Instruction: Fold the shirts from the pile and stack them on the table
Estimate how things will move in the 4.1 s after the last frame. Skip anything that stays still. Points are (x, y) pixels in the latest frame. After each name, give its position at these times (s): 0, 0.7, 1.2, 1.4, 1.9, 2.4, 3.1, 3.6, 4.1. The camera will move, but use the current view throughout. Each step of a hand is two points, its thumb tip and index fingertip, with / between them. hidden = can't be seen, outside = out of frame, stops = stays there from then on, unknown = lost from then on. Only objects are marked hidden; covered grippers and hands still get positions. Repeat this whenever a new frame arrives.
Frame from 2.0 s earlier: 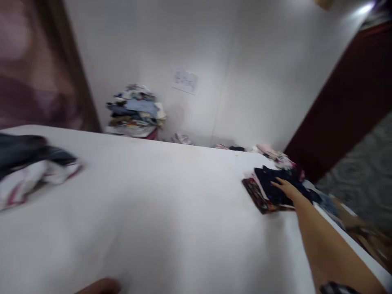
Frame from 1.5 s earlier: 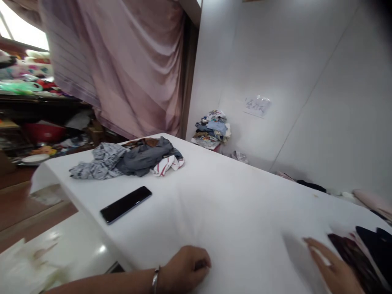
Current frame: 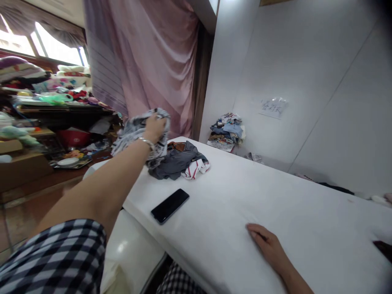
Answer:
black-and-white newspaper-print shirt: (142, 137) (257, 204) (262, 213) (259, 217) (265, 220) (259, 220) (256, 218) (251, 217) (250, 214)
left hand: (173, 121)/(169, 118) (266, 228)/(267, 221) (253, 245)/(251, 248) (254, 264)/(252, 265) (256, 223)/(250, 220) (245, 187)/(242, 188) (244, 218)/(245, 211) (240, 216)/(244, 208) (230, 204)/(234, 194)
right hand: (252, 232)/(247, 229) (294, 224)/(294, 215) (309, 229)/(308, 227) (314, 230)/(308, 228) (339, 238)/(329, 233) (338, 242)/(335, 239) (318, 226)/(313, 218) (291, 194)/(293, 196) (321, 218)/(321, 219)

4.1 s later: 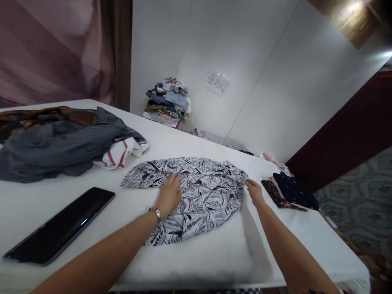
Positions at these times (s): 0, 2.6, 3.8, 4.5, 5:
black-and-white newspaper-print shirt: (197, 194) (198, 191) (203, 184) (208, 181) (217, 187)
left hand: (177, 190)/(181, 177) (143, 170)/(139, 175) (181, 198)/(184, 187) (191, 204)/(190, 197) (234, 226)/(232, 198)
right hand: (244, 180)/(244, 180) (270, 203)/(272, 200) (229, 144)/(229, 142) (265, 213)/(263, 202) (253, 208)/(245, 202)

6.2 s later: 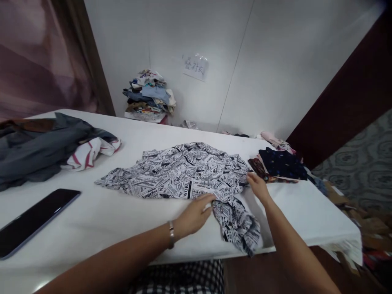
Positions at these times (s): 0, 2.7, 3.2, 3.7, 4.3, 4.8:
black-and-white newspaper-print shirt: (190, 176) (174, 173) (174, 177) (180, 178) (186, 183) (187, 183)
right hand: (247, 176)/(246, 172) (229, 132)/(231, 120) (244, 172)/(245, 169) (257, 190)/(257, 196) (242, 189)/(242, 185) (248, 190)/(250, 184)

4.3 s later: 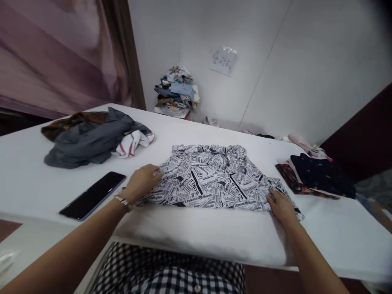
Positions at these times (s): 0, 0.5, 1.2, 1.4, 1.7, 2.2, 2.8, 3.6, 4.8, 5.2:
black-and-white newspaper-print shirt: (211, 180) (213, 181) (213, 181) (212, 182) (214, 180) (204, 189) (199, 192) (202, 193) (204, 186) (207, 185)
left hand: (164, 173)/(160, 174) (166, 173)/(162, 175) (172, 156)/(169, 158) (169, 162)/(167, 164) (169, 162)/(172, 158) unknown
right hand: (269, 195)/(269, 191) (276, 197)/(278, 191) (284, 197)/(284, 193) (283, 198)/(282, 193) (283, 197)/(282, 193) (257, 180)/(257, 176) (268, 189)/(264, 184) (240, 185)/(238, 181) (242, 185)/(240, 181) (244, 185)/(242, 180)

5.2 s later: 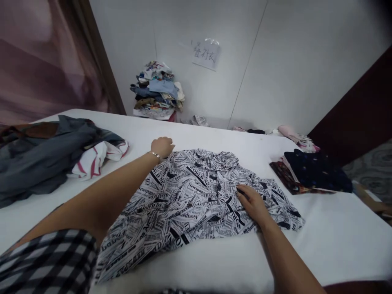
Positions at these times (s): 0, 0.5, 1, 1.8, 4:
black-and-white newspaper-print shirt: (196, 200) (194, 199) (211, 188) (202, 187) (185, 191)
left hand: (173, 145)/(170, 144) (184, 153)/(178, 149) (196, 137)/(191, 132) (139, 215)/(141, 205) (161, 215)/(161, 200)
right hand: (238, 194)/(235, 188) (232, 164)/(236, 157) (251, 155)/(253, 149) (284, 208)/(287, 198) (222, 233)/(214, 222)

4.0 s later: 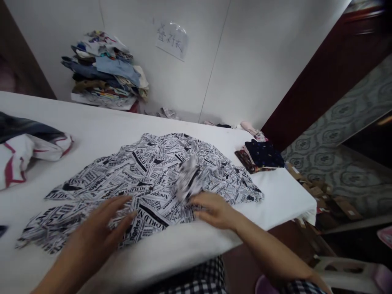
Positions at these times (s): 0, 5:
right hand: (198, 213)/(191, 205) (251, 190)/(249, 192)

